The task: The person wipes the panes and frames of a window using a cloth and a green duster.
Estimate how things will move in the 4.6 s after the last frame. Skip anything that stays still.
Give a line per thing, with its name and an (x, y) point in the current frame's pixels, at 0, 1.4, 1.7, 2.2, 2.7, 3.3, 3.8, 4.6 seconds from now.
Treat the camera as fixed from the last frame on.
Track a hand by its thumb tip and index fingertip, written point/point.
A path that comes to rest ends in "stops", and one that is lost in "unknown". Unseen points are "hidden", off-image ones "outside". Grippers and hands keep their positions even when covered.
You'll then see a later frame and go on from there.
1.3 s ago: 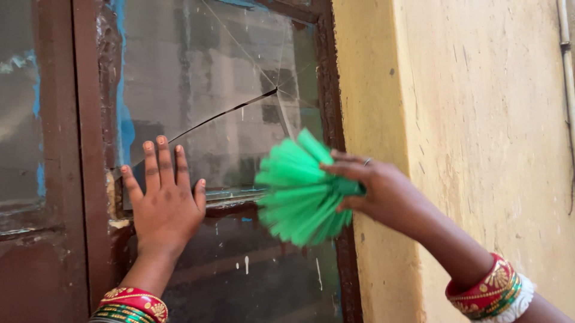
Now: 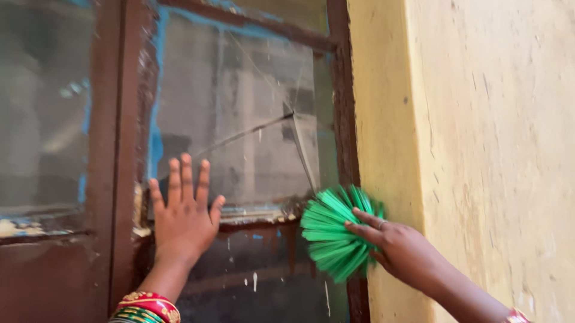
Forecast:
green bristle duster: (341, 233) (203, 178) (210, 217) (182, 216) (175, 120) (233, 122) (328, 206) (343, 228)
left hand: (223, 197)/(204, 159) (175, 177)/(141, 135) (173, 177)/(139, 134) (165, 187)/(129, 131) (128, 172)/(114, 133) (185, 178)/(160, 131) (215, 196)/(185, 142) (221, 224)/(199, 175)
right hand: (373, 253)/(345, 224) (240, 198)/(222, 159) (249, 233)/(228, 184) (217, 241)/(198, 193) (206, 161)/(198, 107) (262, 166)/(242, 121) (359, 209)/(336, 173) (377, 244)/(358, 212)

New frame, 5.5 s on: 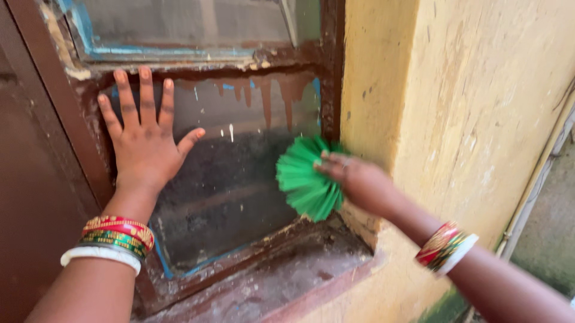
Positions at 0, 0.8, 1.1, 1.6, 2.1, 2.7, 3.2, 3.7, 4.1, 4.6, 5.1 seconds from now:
green bristle duster: (312, 178) (300, 215) (246, 58) (213, 243) (140, 199) (62, 153) (119, 318) (215, 258) (313, 211) (326, 218) (234, 251)
left hand: (203, 131)/(169, 77) (189, 173)/(164, 118) (177, 180)/(135, 126) (142, 242)/(108, 190) (70, 270)/(24, 225) (9, 280)/outside outside (248, 290)/(246, 275) (317, 252)/(300, 242) (318, 256)/(305, 243) (204, 283)/(185, 262)
right hand: (353, 182)/(319, 164) (315, 217)/(300, 190) (281, 100)/(270, 49) (243, 261)/(223, 227) (172, 227)/(152, 200) (116, 206)/(95, 174) outside/(156, 317) (256, 305)/(248, 281) (321, 271)/(334, 237) (328, 277)/(333, 247) (221, 320)/(213, 284)

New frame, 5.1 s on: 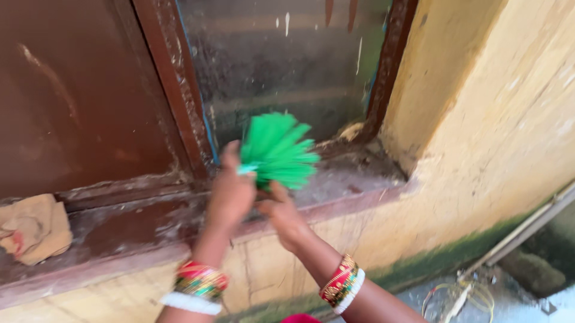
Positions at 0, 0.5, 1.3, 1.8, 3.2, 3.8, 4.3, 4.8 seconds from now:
green bristle duster: (277, 153) (281, 151) (222, 166) (336, 126) (213, 166) (299, 141) (346, 95) (130, 135)
left hand: (247, 174)/(233, 152) (248, 152)/(241, 140) (192, 185)/(180, 165) (314, 145)/(309, 128) (186, 202)/(170, 188) (284, 190)/(287, 188) (245, 179)/(247, 162) (27, 209)/(65, 173)
right hand: (259, 205)/(255, 177) (284, 201)/(282, 176) (255, 177)/(260, 133) (349, 141)/(364, 104) (348, 147)/(361, 126) (296, 197)/(298, 174) (309, 141)/(336, 122) (158, 202)/(174, 153)

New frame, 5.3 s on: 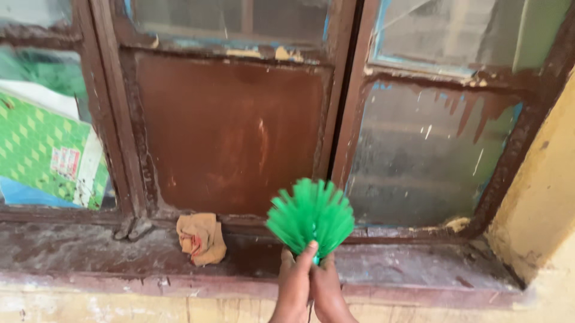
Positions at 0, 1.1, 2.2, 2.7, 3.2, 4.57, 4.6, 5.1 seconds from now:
green bristle duster: (311, 220) (327, 101) outside (303, 31) (286, 68) (173, 8) (167, 21) (130, 1)
left hand: (312, 242)/(298, 232) (316, 136)/(316, 129) (216, 66)/(189, 29) (206, 45)/(189, 14) (215, 32)/outside (90, 33)/(90, 18) (87, 33)/(88, 18) (41, 26)/(31, 2)
right hand: (307, 252)/(319, 232) (329, 137)/(349, 134) (291, 35)/outside (308, 95)/(366, 41) (302, 111)/(317, 44) (190, 49)/(199, 18) (186, 57)/(197, 25) (158, 32)/(152, 1)

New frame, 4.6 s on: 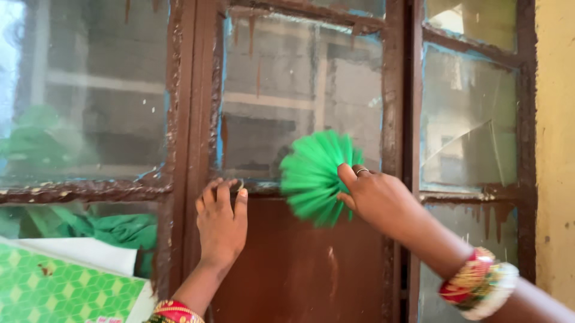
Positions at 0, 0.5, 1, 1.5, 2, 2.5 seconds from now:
green bristle duster: (322, 177) (275, 167) (263, 112) (215, 241) (211, 210) (236, 199)
left hand: (243, 193)/(232, 182) (223, 191)/(211, 174) (188, 220)/(175, 203) (173, 221)/(146, 196) (165, 232)/(133, 210) (182, 241)/(149, 215)
right hand: (341, 199)/(353, 177) (301, 185)/(305, 165) (270, 149)/(292, 134) (247, 258)/(264, 235) (228, 246)/(237, 230) (251, 243)/(272, 226)

